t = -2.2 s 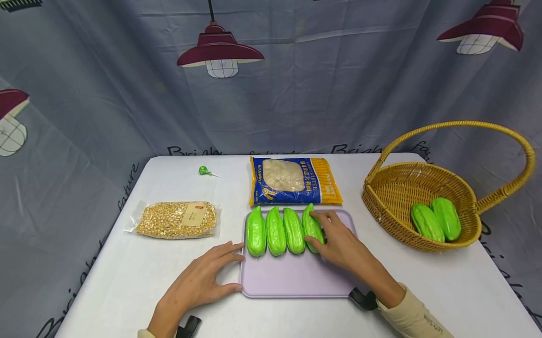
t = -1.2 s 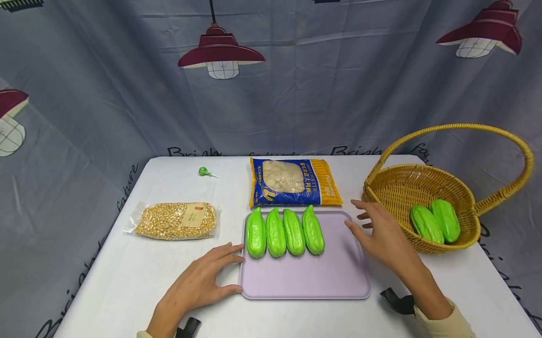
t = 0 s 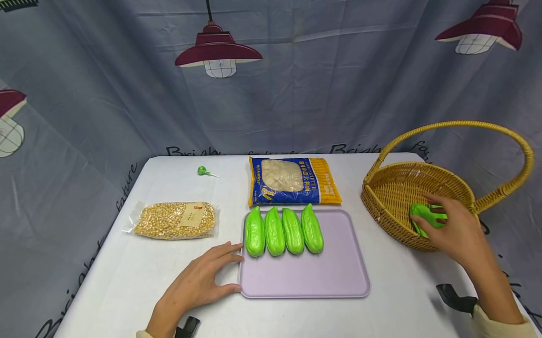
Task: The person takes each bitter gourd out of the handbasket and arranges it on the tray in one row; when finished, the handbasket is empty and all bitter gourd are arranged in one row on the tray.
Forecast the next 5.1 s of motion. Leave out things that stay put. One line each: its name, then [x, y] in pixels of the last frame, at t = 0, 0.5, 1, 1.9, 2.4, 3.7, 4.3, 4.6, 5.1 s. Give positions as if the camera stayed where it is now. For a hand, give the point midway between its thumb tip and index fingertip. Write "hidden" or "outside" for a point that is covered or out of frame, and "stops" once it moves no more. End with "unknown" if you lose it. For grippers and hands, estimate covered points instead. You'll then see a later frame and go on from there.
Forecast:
green bitter gourd: [424, 221] [424, 221] [418, 219] [421, 212] [417, 204] [367, 220] [347, 228] [340, 229] [334, 232]
right hand: [425, 208] [431, 213] [428, 215] [428, 207] [423, 197] [372, 214] [352, 220] [345, 221] [337, 223]

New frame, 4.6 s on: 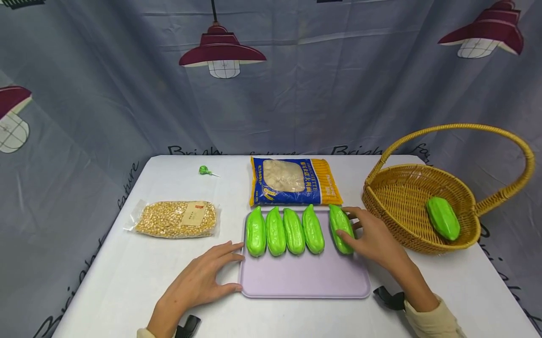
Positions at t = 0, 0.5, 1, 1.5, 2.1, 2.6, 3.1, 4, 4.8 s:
green bitter gourd: [444, 218] [444, 218] [444, 218] [444, 218] [444, 218] [444, 218] [444, 215] [435, 211] [432, 213]
right hand: [346, 222] [338, 224] [335, 224] [351, 217] [387, 209] [420, 207] [444, 207] [440, 209] [434, 212]

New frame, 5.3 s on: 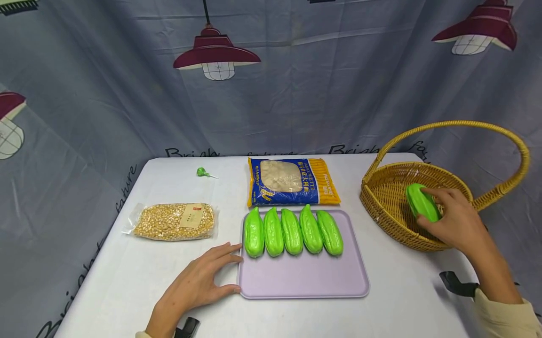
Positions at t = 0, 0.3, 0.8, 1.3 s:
green bitter gourd: [423, 205] [416, 203] [398, 208] [375, 218]
right hand: [429, 205] [423, 203] [404, 210] [380, 220]

